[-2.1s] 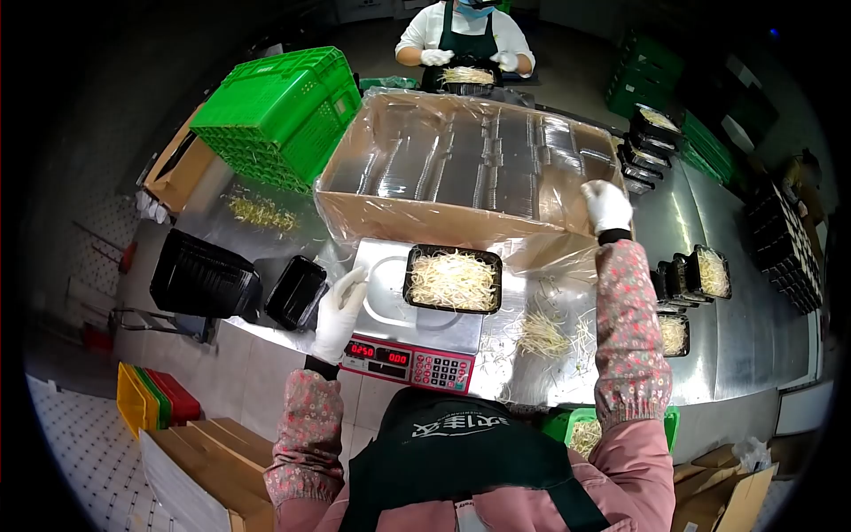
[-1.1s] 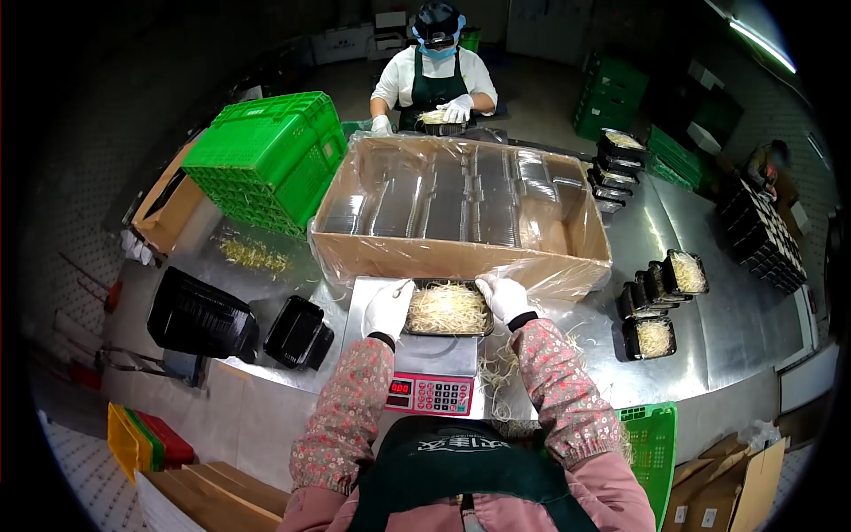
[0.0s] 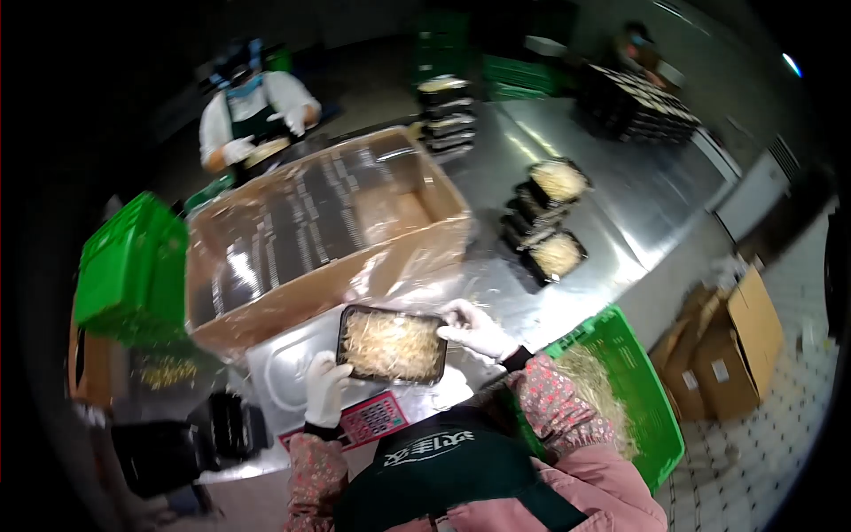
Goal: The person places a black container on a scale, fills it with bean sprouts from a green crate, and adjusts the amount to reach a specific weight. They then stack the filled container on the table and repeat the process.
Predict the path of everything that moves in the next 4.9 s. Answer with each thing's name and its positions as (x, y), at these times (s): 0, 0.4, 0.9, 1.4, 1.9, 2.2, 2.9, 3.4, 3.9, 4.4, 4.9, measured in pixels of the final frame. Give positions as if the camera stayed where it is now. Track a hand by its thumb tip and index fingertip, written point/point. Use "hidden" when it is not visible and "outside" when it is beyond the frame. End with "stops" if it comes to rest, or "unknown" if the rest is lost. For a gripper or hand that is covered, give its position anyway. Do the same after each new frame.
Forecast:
black plastic tray of bean sprouts: (391, 344) (554, 256) (566, 243) stops
black plastic tray: (229, 426) (229, 426) (229, 426) (229, 426) (234, 341) (465, 322) (481, 311) stops
clear plastic lid: (391, 343) (555, 254) (567, 241) stops
left hand: (348, 367)/(341, 360) (389, 341)/(386, 324) (234, 421)/(205, 424) (257, 452)/(247, 448) (251, 398)/(243, 394) (426, 353)/(435, 348) (588, 419)/(602, 398) (545, 446)/(559, 424) (574, 407)/(580, 392) (582, 402)/(589, 375) (557, 410)/(564, 401)
right hand: (439, 332)/(442, 318) (576, 260)/(581, 255) (574, 277)/(572, 278) (479, 326)/(477, 316) (425, 396)/(422, 389) (445, 432)/(441, 423) (597, 447)/(617, 433) (541, 456)/(559, 431) (585, 444)/(595, 429) (593, 438)/(607, 410) (600, 442)/(600, 435)

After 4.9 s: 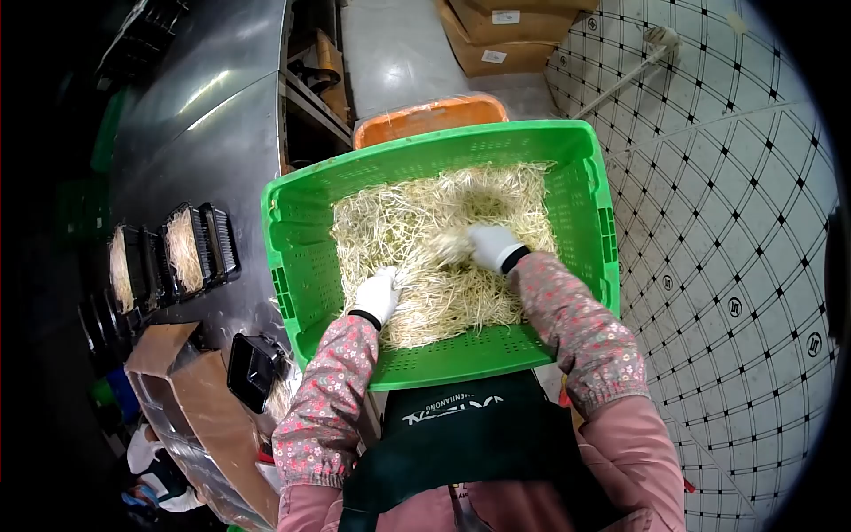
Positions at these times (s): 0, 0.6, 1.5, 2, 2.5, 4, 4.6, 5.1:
black plastic tray: (254, 371) (254, 371) (254, 371) (254, 371) (252, 367) (285, 503) stops
handful of bean sprouts: hidden (418, 296) (399, 300) (413, 249) (414, 247) (289, 486) stops
left hand: (399, 289)/(394, 271) (385, 302)/(364, 287) (255, 374)/(258, 352) (235, 421)/(228, 418) (248, 400)/(255, 398) (287, 505)/(270, 506) (284, 506)/(273, 507) (285, 529)/outside
right hand: (475, 251)/(468, 240) (418, 249)/(415, 203) (425, 331)/(394, 275) (428, 276)/(427, 215) (432, 268)/(425, 219) (303, 506)/(283, 502) (271, 480)/(268, 476) (233, 464)/(221, 455)

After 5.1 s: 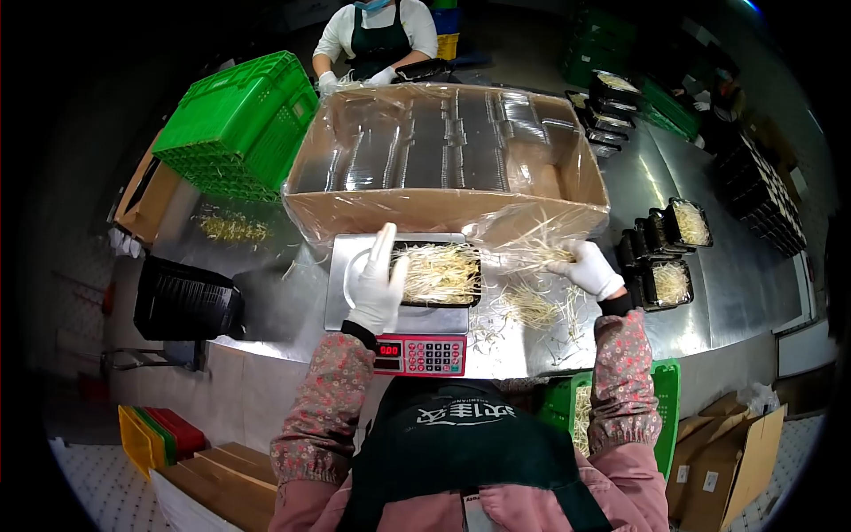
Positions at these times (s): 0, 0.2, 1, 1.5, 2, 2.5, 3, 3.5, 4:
left hand: (404, 261)/(391, 227) (342, 254)/(333, 229) (434, 294)/(422, 254) (400, 269)/(389, 242) (425, 279)/(424, 251) (424, 279)/(421, 251) (441, 297)/(428, 246) (438, 288)/(434, 251) (442, 294)/(428, 244)
right hand: (549, 267)/(552, 248) (554, 303)/(558, 295) (527, 321)/(534, 291) (532, 272)/(536, 264) (438, 290)/(434, 253) (499, 266)/(503, 263) (464, 266)/(477, 230) (440, 273)/(451, 253) (489, 185)/(496, 186)

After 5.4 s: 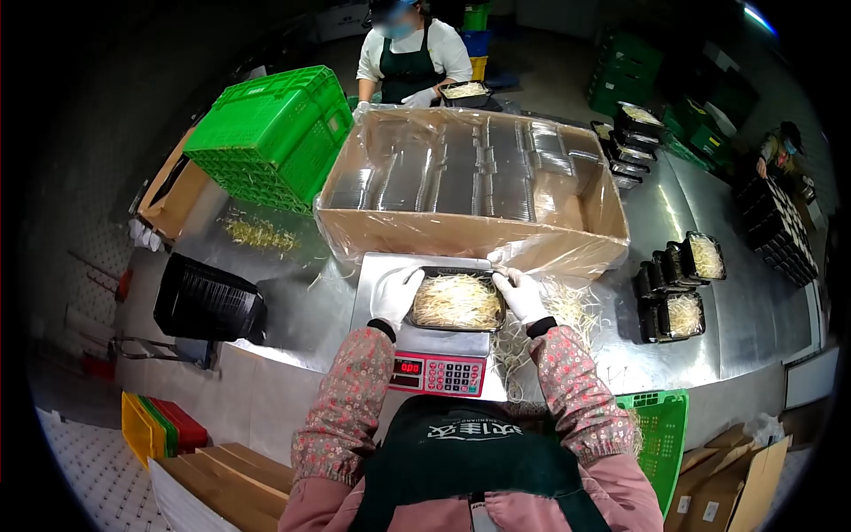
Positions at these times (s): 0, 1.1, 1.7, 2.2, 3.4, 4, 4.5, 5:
black plastic tray: (457, 301) (544, 359) (698, 307) stops
black plastic tray: hidden hidden hidden hidden hidden (285, 312) (503, 248) (575, 332)
stack of empty black trays: (209, 301) (209, 301) (209, 301) (209, 301) (145, 270) (221, 298) (221, 298) hidden
clear plastic lid: (457, 299) (552, 359) (700, 305) stops
handful of bean sprouts: (457, 301) (551, 360) (699, 306) stops
left hand: (419, 275)/(417, 270) (499, 342)/(498, 329) (451, 310)/(431, 285) (411, 305)/(386, 277) (142, 293)/(126, 301) (293, 333)/(291, 327) (488, 293)/(499, 285) (596, 378)/(618, 364)
right hand: (495, 275)/(497, 270) (565, 350)/(562, 332) (701, 316)/(700, 323) (666, 360)/(660, 356) (556, 286)/(554, 277) (572, 306)/(570, 297) (546, 389)/(543, 382) outside

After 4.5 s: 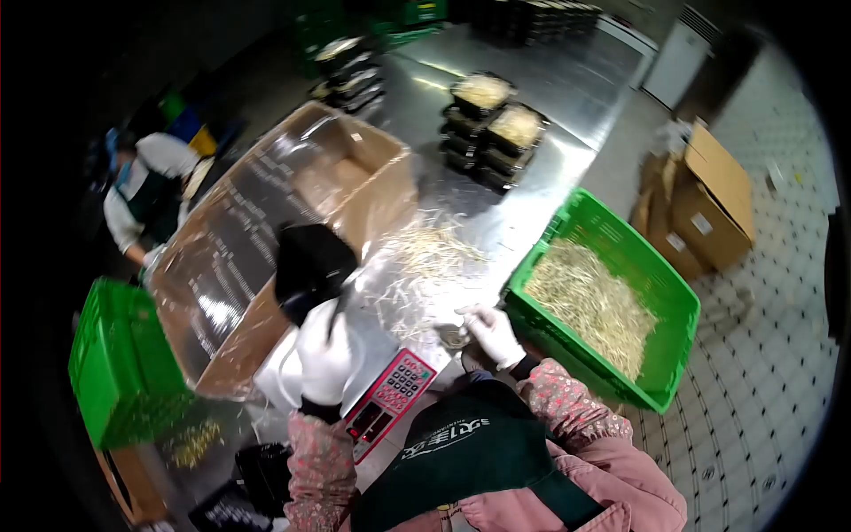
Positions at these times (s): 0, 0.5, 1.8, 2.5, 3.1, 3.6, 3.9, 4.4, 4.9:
black plastic tray: (314, 270) (422, 255) stops
handful of bean sprouts: hidden hidden hidden hidden (608, 273) (577, 311) (575, 302) (607, 283) (585, 302)
left hand: (332, 320)/(332, 305) (492, 266)/(496, 237) (586, 272)/(590, 253) (581, 294)/(581, 287) (590, 251)/(587, 227) (559, 326)/(567, 288) (562, 314)/(566, 279) (569, 309)/(591, 303) (573, 312)/(576, 278)
right hand: (465, 318)/(457, 315) (653, 338)/(654, 331) (609, 294)/(617, 279) (612, 297)/(635, 308) (617, 290)/(619, 263) (580, 337)/(596, 301) (582, 323)/(591, 294) (611, 296)/(613, 283) (591, 323)/(599, 294)

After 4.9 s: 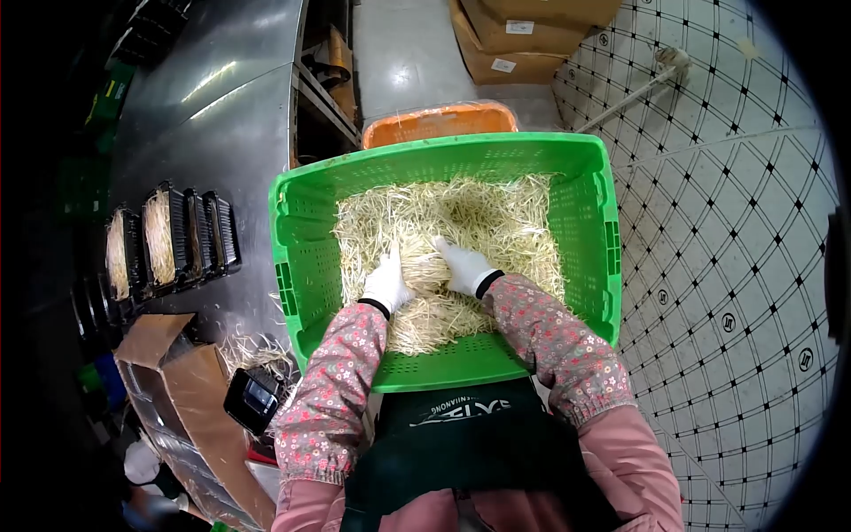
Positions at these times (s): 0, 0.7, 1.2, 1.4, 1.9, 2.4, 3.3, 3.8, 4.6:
black plastic tray: (253, 400) (253, 400) (253, 400) (253, 400) (255, 391) (251, 400) (285, 516) stops
handful of bean sprouts: (423, 266) (414, 276) (392, 316) (403, 268) (407, 264) (380, 275) (292, 500) (282, 499) (282, 499)
left hand: (416, 296)/(392, 243) (387, 311)/(357, 287) (353, 318)/(348, 302) (254, 379)/(241, 359) (249, 425)/(252, 423) (248, 433)/(249, 432) (293, 523)/outside (291, 513)/(273, 514) (289, 508)/(270, 510)
right hand: (449, 284)/(436, 236) (436, 270)/(427, 225) (413, 339)/(394, 279) (421, 298)/(419, 240) (433, 285)/(417, 236) (409, 305)/(381, 245) (292, 507)/(283, 512) (278, 512)/(251, 511) (277, 497)/(271, 491)

